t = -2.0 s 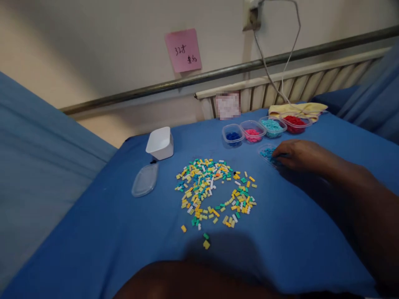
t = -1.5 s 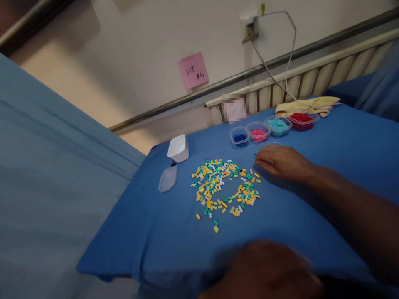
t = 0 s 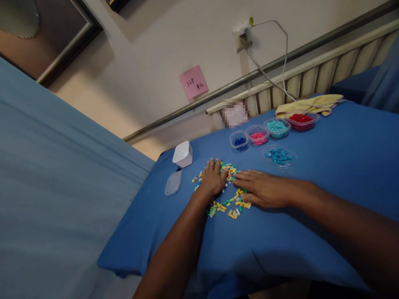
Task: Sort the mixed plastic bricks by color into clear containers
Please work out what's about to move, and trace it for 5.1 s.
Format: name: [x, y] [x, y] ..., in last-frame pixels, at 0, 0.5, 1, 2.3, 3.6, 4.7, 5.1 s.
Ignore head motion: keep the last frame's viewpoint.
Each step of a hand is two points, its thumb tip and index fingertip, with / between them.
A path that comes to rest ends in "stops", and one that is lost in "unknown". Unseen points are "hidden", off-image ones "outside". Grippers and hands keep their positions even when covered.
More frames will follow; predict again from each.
left hand: [227, 169]/[218, 161] [241, 164]/[230, 156] [258, 175]/[247, 157] unknown
right hand: [241, 197]/[232, 183] [243, 218]/[236, 205] [247, 171]/[240, 162] [242, 235]/[226, 205] [242, 229]/[229, 205] [242, 225]/[227, 206] [241, 225]/[228, 207]

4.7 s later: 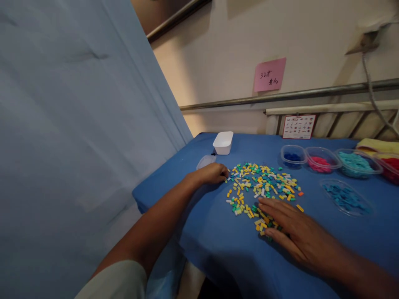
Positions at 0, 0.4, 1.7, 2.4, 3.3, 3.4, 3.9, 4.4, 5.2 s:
left hand: [223, 180]/[228, 180] [222, 182]/[225, 182] [283, 175]/[286, 175] [327, 169]/[337, 170] [251, 184]/[252, 187] [249, 184]/[251, 188] [246, 170]/[247, 168] [319, 183]/[320, 183] [241, 167]/[245, 168]
right hand: [267, 233]/[256, 207] [267, 232]/[257, 208] [258, 225]/[252, 213] [264, 216]/[262, 211] [277, 204]/[269, 200] [277, 205]/[269, 201] [276, 209]/[268, 206] [264, 213]/[264, 213] [268, 213]/[262, 210]

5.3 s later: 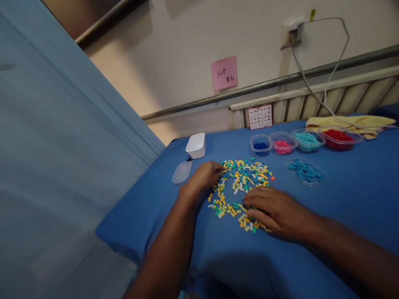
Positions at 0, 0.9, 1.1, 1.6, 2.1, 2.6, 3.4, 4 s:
handful of blue bricks: hidden hidden hidden [261, 185] [263, 184] [257, 194] [268, 183] hidden
left hand: [220, 174]/[226, 172] [229, 168]/[230, 170] [252, 183]/[258, 179] [224, 182]/[227, 186] [225, 177]/[225, 182] [244, 180]/[245, 180] [237, 199]/[244, 202] [214, 176]/[216, 180]
right hand: [248, 213]/[244, 211] [249, 194]/[244, 188] [259, 172]/[250, 177] [263, 172]/[257, 175] [265, 168]/[257, 174] [258, 176]/[252, 181] [267, 166]/[261, 171] [268, 168]/[263, 177]

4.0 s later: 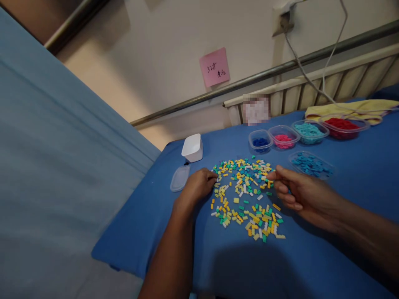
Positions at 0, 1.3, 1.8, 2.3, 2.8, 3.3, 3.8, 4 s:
handful of blue bricks: hidden [275, 183] [317, 152] [307, 161] hidden hidden hidden hidden
small blue brick: hidden hidden hidden hidden [270, 191] [270, 191] [281, 198] [302, 161]
left hand: [215, 180]/[218, 184] [250, 172]/[252, 173] [245, 170]/[249, 170] [238, 178]/[242, 180] [238, 183]/[245, 184] [242, 185]/[245, 188] [237, 172]/[243, 170] [242, 173]/[246, 172]
right hand: [273, 168]/[269, 178] [272, 165]/[266, 170] [323, 132]/[310, 137] [329, 130]/[313, 139] [278, 169]/[271, 169] [286, 177]/[275, 174] [288, 199]/[289, 203] [303, 167]/[303, 167]

